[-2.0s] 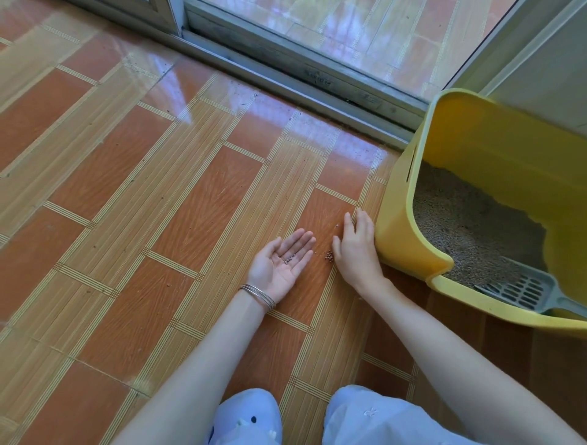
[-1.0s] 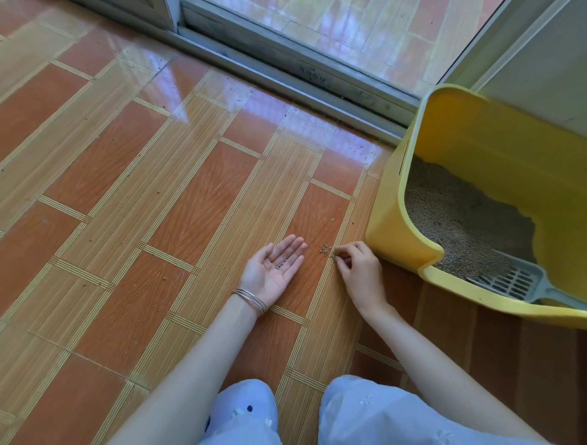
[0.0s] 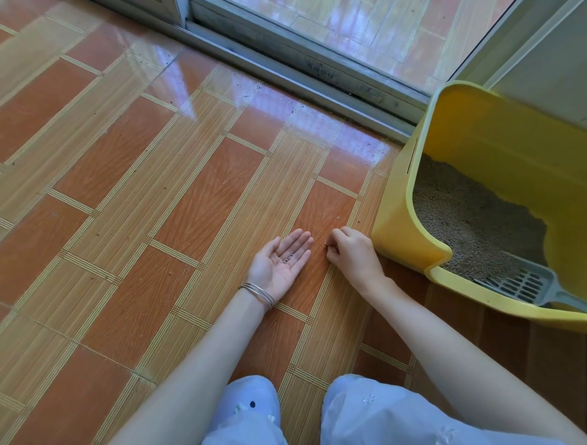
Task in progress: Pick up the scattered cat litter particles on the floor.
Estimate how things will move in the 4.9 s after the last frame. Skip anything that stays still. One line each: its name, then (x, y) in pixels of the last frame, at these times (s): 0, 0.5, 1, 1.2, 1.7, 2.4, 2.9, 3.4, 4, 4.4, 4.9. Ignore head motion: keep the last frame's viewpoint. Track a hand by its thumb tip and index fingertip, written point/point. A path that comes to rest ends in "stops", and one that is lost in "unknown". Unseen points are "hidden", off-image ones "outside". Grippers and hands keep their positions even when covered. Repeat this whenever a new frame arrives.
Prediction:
grey cat litter particles: (288, 259) (301, 256) (279, 254) (279, 256) (286, 260) (281, 257) (283, 258) (287, 261) (298, 263) (281, 258) (283, 260)
right hand: (333, 244)/(332, 243) (312, 249)/(311, 248) (336, 259)/(337, 241) (331, 253)/(329, 243) (328, 248)/(330, 248) (344, 268)/(345, 255) (328, 256)/(329, 243) (327, 246)/(330, 249) (317, 250)/(315, 247) (336, 257)/(336, 247) (329, 252)/(333, 257)

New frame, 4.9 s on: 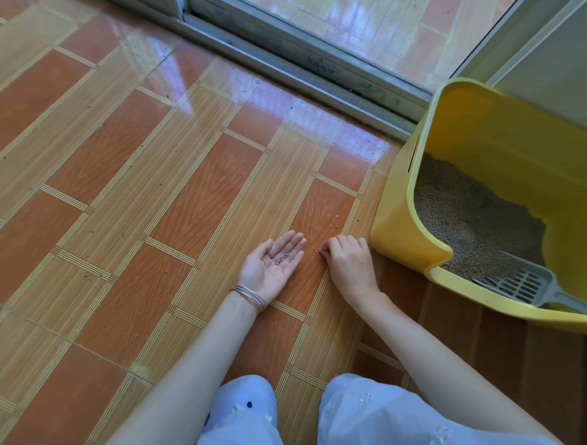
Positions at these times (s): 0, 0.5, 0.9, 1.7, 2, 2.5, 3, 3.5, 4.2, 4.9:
grey cat litter particles: (282, 259) (294, 260) (283, 260) (279, 257) (279, 257) (277, 256) (278, 257) (298, 261) (281, 258) (293, 264)
left hand: (278, 241)/(300, 236) (291, 243)/(313, 240) (282, 243)/(304, 241) (276, 239)/(299, 235) (277, 240)/(299, 237) (275, 238)/(297, 235) (275, 241)/(298, 238) (295, 244)/(316, 242) (277, 241)/(299, 238) (287, 247)/(309, 246)
right hand: (328, 251)/(331, 256) (315, 247)/(313, 245) (335, 230)/(334, 225) (335, 241)/(335, 222) (332, 255)/(327, 241) (318, 254)/(318, 240) (316, 248)/(317, 251) (315, 245)/(314, 243) (326, 252)/(326, 252) (309, 253)/(308, 251)

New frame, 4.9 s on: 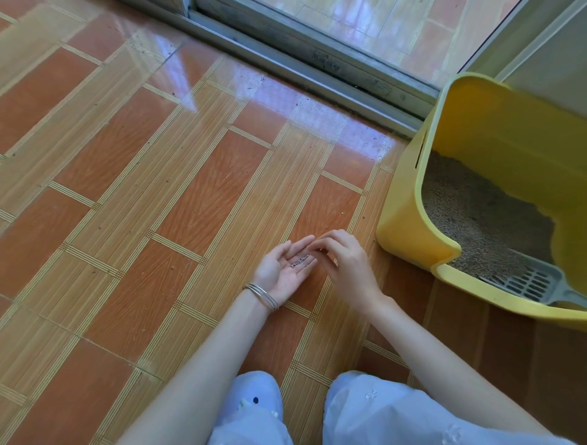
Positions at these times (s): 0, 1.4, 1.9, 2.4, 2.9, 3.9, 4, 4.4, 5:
grey cat litter particles: (299, 261) (278, 252) (285, 259) (289, 259) (278, 256) (295, 262) (297, 261) (278, 254) (281, 255)
left hand: (292, 244)/(315, 243) (276, 235)/(298, 232) (283, 242)/(305, 240) (287, 241)/(309, 239) (276, 238)/(299, 235) (292, 245)/(313, 243) (293, 245)/(315, 245) (274, 239)/(296, 236) (278, 241)/(299, 238)
right hand: (315, 249)/(314, 248) (326, 254)/(331, 242) (328, 247)/(332, 249) (331, 245)/(332, 239) (330, 248)/(334, 245) (316, 247)/(318, 246) (318, 247)/(318, 244) (330, 248)/(331, 243) (320, 247)/(325, 247)

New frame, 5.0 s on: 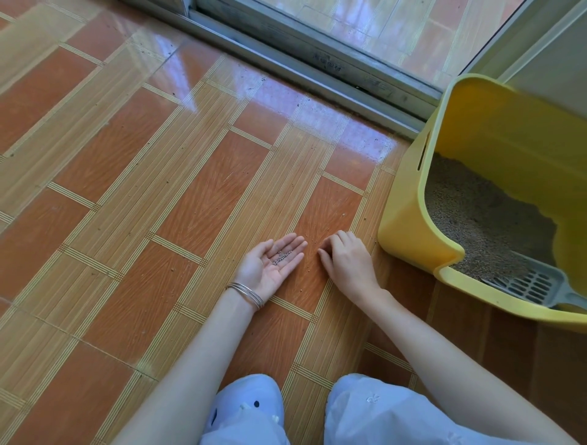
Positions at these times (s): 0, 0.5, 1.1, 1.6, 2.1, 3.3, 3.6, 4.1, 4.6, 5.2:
grey cat litter particles: (282, 257) (269, 253) (259, 266) (275, 276) (244, 280) (241, 276) (271, 270) (268, 267) stops
left hand: (278, 243)/(300, 240) (267, 239)/(289, 235) (258, 249)/(280, 246) (271, 260)/(293, 259) (243, 265)/(266, 263) (238, 260)/(261, 257) (269, 254)/(292, 252) (267, 251)/(290, 249) stops
right hand: (321, 249)/(326, 248) (321, 257)/(322, 252) (310, 269)/(313, 267) (290, 266)/(293, 264) (302, 293)/(303, 287) (279, 272)/(285, 270) (301, 256)/(298, 249) (337, 247)/(358, 219) (341, 223)/(356, 202) (345, 234)/(355, 213)

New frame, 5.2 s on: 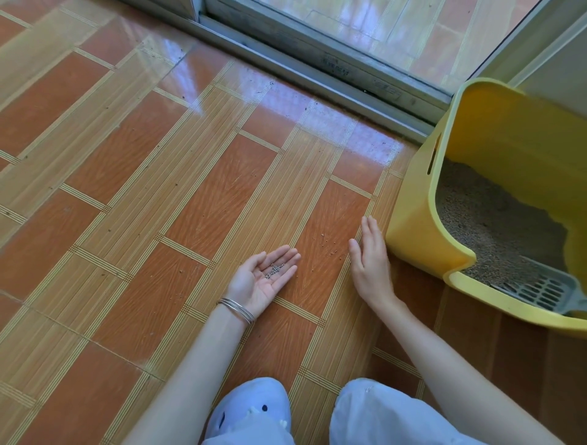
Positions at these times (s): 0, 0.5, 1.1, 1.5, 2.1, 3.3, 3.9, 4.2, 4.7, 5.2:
grey cat litter particles: (274, 270) (277, 272) (271, 271) (269, 272) (269, 271) (279, 273) (285, 266) (275, 268) (279, 270) (298, 266)
left hand: (273, 254)/(295, 252) (275, 256)/(298, 254) (270, 255)/(293, 253) (268, 256)/(291, 253) (267, 255)/(289, 253) (277, 257)/(299, 255) (283, 250)/(306, 246) (274, 253)/(295, 251) (278, 256)/(300, 254) (296, 252)/(318, 252)
right hand: (353, 238)/(363, 216) (335, 266)/(341, 235) (328, 246)/(332, 220) (326, 255)/(327, 236) (326, 240)/(317, 232) (323, 240)/(328, 244) (339, 248)/(336, 237) (325, 252)/(324, 244) (324, 253)/(329, 253) (329, 247)/(324, 242)

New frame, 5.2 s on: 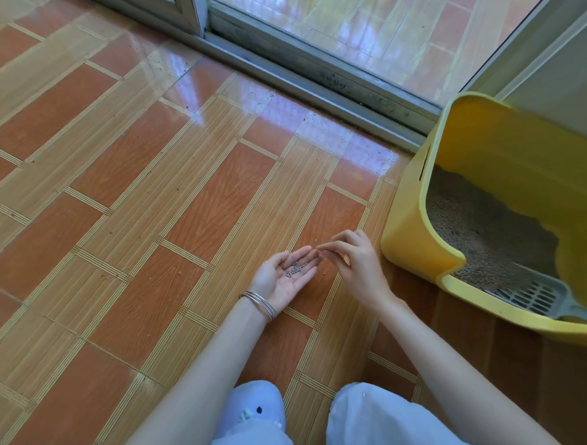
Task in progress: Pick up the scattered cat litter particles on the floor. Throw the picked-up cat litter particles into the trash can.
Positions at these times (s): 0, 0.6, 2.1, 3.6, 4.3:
grey cat litter particles: (294, 270) (273, 270) (372, 85) hidden hidden
left hand: (293, 256)/(315, 255) (270, 256)/(291, 254) (369, 56)/(426, 52) unknown
right hand: (325, 251)/(320, 246) (322, 256)/(324, 253) (415, 56)/(434, 40) unknown

